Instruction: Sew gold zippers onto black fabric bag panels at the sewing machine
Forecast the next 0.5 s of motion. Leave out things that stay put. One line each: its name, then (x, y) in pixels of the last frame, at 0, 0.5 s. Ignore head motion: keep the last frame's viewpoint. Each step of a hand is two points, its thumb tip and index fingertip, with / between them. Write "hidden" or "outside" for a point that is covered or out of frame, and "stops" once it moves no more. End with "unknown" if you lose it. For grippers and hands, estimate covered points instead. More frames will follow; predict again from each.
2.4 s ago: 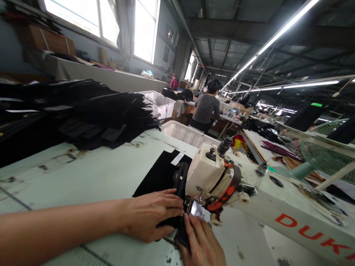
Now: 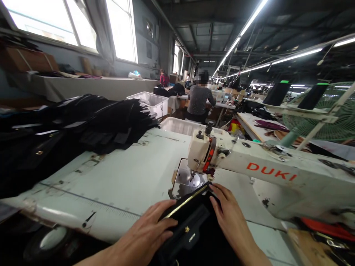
black fabric bag panel with gold zipper: (193, 233) (173, 244)
left hand: (168, 233)/(180, 220) (163, 217)/(155, 221)
right hand: (210, 198)/(206, 187) (198, 206)/(199, 210)

